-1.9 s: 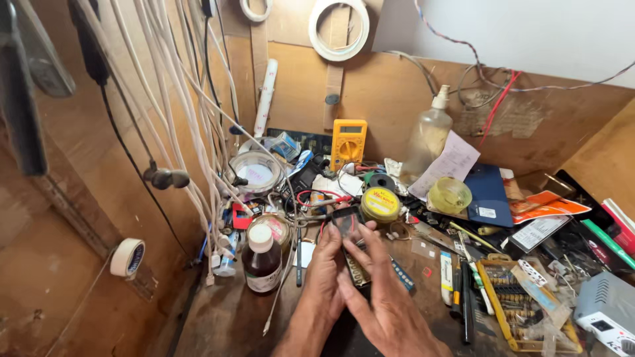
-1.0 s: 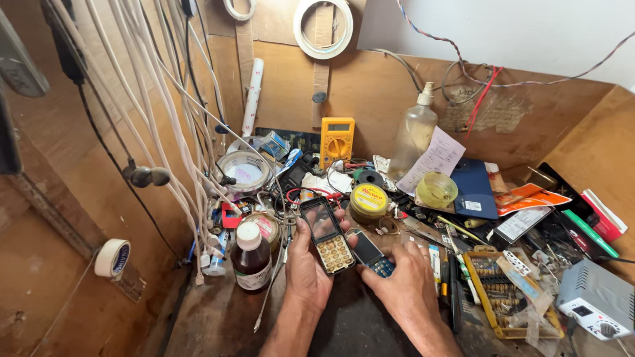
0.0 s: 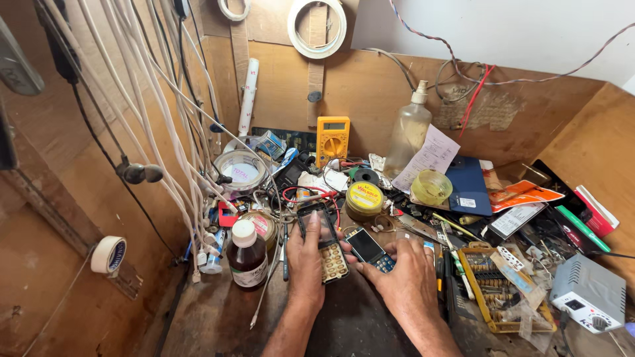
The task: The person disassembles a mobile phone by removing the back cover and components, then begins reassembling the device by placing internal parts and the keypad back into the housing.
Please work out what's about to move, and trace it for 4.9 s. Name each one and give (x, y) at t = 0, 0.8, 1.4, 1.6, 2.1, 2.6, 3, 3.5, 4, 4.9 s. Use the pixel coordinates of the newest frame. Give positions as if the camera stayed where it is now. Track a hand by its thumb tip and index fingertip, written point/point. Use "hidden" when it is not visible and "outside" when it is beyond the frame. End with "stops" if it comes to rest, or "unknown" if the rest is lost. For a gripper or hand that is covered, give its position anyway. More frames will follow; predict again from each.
phone front housing with keypad: (324, 243) (324, 244) (328, 243) (331, 243) (332, 244) (343, 248) (343, 249) (341, 248) (341, 247) (352, 253)
blue phone circuit board with screen: (372, 253) (372, 251) (379, 251) (376, 253) (369, 252) (367, 244) (363, 237) hidden hidden hidden
left hand: (312, 215)/(326, 222) (306, 213)/(325, 218) (345, 227)/(336, 218) (348, 229)/(340, 218) (343, 227)/(349, 213) (358, 240)/(353, 219) (359, 243)/(355, 219) (356, 240)/(354, 217) (355, 238)/(356, 219) (366, 250)/(362, 232)
right hand: (362, 267)/(389, 251) (361, 267)/(392, 249) (387, 240)/(384, 244) (385, 240)/(378, 242) (379, 238)/(367, 242) (380, 201)/(398, 189) (380, 188)/(396, 180) (370, 196)/(391, 174) (357, 190)/(377, 168) (379, 192)/(400, 178)

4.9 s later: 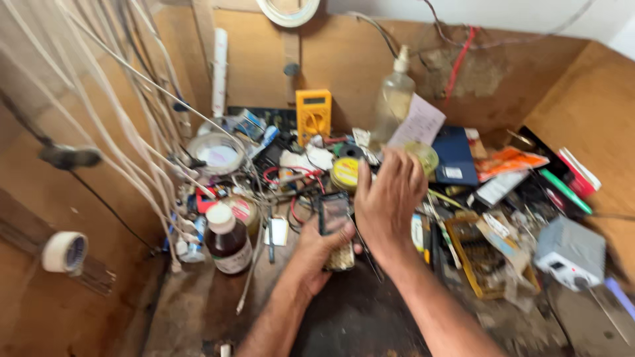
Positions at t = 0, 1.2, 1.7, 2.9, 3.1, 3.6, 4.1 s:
phone front housing with keypad: (336, 230) (338, 233) (336, 234) (325, 227) (321, 225) (323, 227) (329, 230)
blue phone circuit board with screen: hidden hidden hidden (374, 236) (372, 235) (375, 231) (348, 224)
left hand: (351, 226)/(346, 208) (352, 229)/(354, 216) (352, 231)/(351, 212) (349, 220)/(336, 200) (344, 217)/(331, 197) (291, 199)/(331, 200) (300, 204)/(315, 192)
right hand: (361, 165)/(383, 150) (351, 173)/(376, 153) (352, 173)/(376, 150) (381, 219)/(372, 226) (393, 218)/(365, 230) (391, 226)/(370, 224) (340, 234)/(354, 219)

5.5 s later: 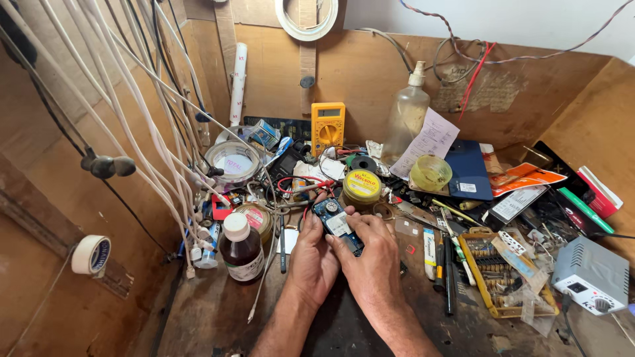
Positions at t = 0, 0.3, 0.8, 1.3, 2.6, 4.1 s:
phone front housing with keypad: (337, 232) (338, 233) (343, 236) (344, 239) (357, 251) (358, 256)
blue phone circuit board with screen: (338, 229) (339, 230) (343, 234) (344, 237) (357, 250) (357, 255)
left hand: (313, 215)/(325, 194) (315, 216)/(327, 196) (334, 219)/(335, 201) (344, 223)/(325, 196) (357, 233)/(347, 205) (358, 242)/(352, 210)
right hand: (332, 240)/(349, 216) (331, 240)/(347, 218) (376, 240)/(371, 237) (370, 251)/(366, 249) (380, 226)/(382, 225) (359, 230)/(361, 214)

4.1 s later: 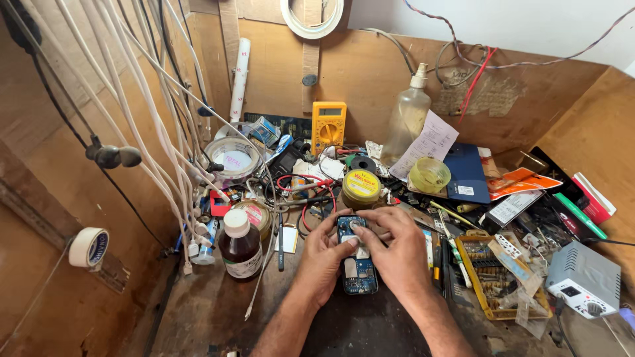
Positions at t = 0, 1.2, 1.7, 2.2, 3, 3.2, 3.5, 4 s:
phone front housing with keypad: (356, 256) (344, 240) (330, 236) (330, 237) (345, 240) (345, 240) (343, 241) hidden
blue phone circuit board with screen: (356, 255) (344, 239) (330, 235) (330, 236) (345, 238) (345, 238) (341, 235) hidden
black phone back frame: hidden hidden (376, 247) (398, 233) (394, 230) (371, 229) (353, 234) (342, 235)
left hand: (357, 242)/(351, 210) (346, 229)/(341, 210) (329, 224)/(324, 205) (326, 219)/(327, 208) (296, 207)/(339, 204) stops
right hand: (359, 231)/(360, 214) (355, 246)/(367, 238) (372, 267)/(396, 244) (397, 245)/(408, 245) (406, 235)/(391, 225) (366, 247)/(380, 225) (344, 250)/(368, 228) (336, 254)/(359, 231)

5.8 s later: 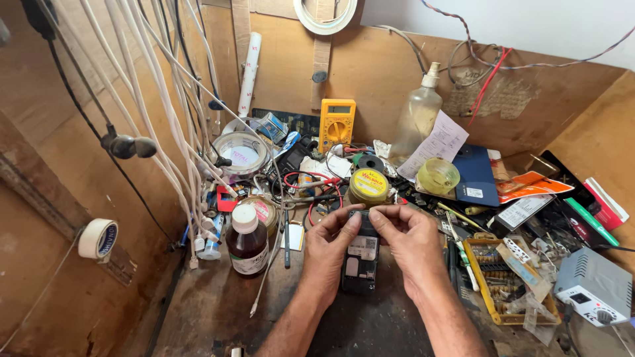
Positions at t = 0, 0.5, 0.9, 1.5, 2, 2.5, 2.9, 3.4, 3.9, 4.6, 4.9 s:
black phone back frame: (361, 252) (361, 255) (361, 254) (392, 227) (389, 228) (394, 229) (399, 227) (396, 225) (388, 248) (372, 262) (365, 259)
left hand: (357, 217)/(362, 208) (359, 218)/(363, 210) (360, 217)/(365, 211) (380, 241)/(386, 226) (387, 255)/(389, 230) (374, 242)/(379, 224) (382, 252)/(382, 224) (379, 248)/(375, 218) (368, 229)/(374, 247) (366, 229)/(359, 217) (363, 228)/(357, 218)
right hand: (372, 216)/(371, 212) (371, 218)/(373, 216) (373, 221)/(374, 220) (421, 203)/(418, 206) (416, 207)/(414, 209) (420, 208)/(418, 206) (417, 207)/(417, 190) (411, 211)/(412, 193) (402, 222)/(401, 214) (378, 245)/(380, 246) (372, 251)/(376, 246)

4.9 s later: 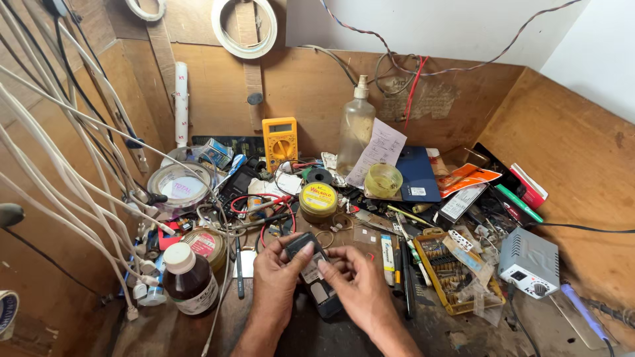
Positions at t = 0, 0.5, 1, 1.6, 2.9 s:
black phone back frame: (316, 277) (316, 276) (309, 269) (318, 216) hidden
left hand: (309, 246)/(305, 236) (308, 244)/(307, 234) (294, 239)/(293, 228) (308, 215)/(300, 216) (324, 113)/(330, 102)
right hand: (322, 267)/(327, 261) (320, 275)/(328, 268) (305, 298)/(326, 252) (324, 270)/(354, 245) (362, 269)/(303, 263)

